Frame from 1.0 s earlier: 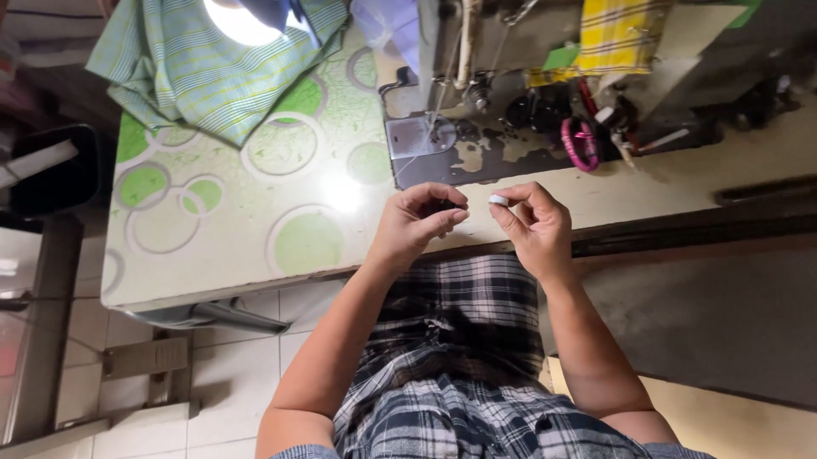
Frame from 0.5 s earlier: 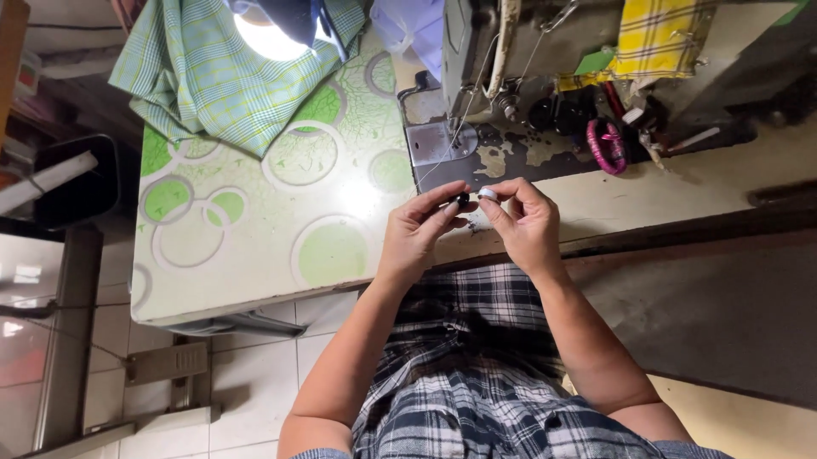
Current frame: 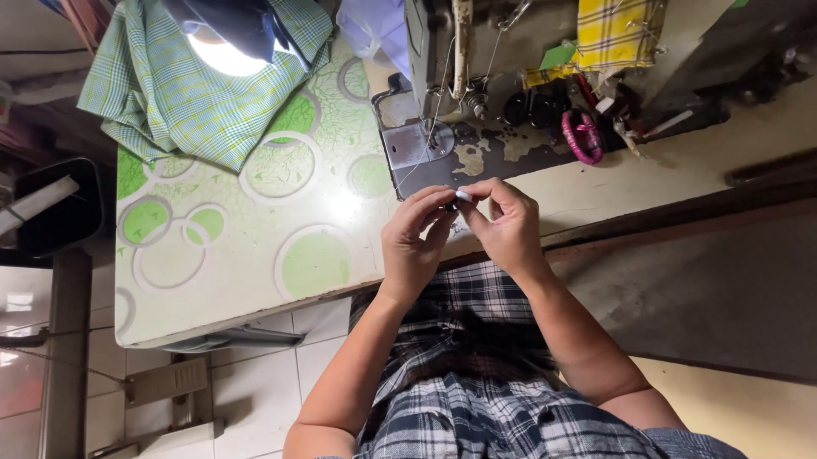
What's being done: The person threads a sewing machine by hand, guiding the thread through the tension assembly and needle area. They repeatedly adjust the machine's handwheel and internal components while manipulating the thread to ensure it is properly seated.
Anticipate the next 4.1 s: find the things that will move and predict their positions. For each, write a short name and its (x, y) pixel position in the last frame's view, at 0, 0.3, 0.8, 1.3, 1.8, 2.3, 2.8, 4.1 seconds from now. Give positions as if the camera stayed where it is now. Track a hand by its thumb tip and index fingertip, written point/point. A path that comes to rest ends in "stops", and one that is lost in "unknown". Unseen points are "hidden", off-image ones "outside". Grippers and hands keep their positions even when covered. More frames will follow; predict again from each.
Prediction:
dark metal bobbin case: (453, 203) (452, 206) (457, 213) (455, 213) (448, 226) (446, 222) (430, 207) (471, 244)
left hand: (453, 216)/(451, 190) (458, 219)/(447, 194) (460, 222)/(453, 203) (460, 226)/(451, 200) (445, 235)/(447, 212) (453, 236)/(443, 208) (438, 217)/(424, 202) (471, 260)/(462, 220)
right hand: (457, 205)/(460, 195) (464, 208)/(457, 196) (469, 213)/(464, 214) (467, 214)/(463, 217) (470, 203)/(469, 211) (452, 199)/(454, 208) (457, 223)/(444, 240) (485, 198)/(481, 216)

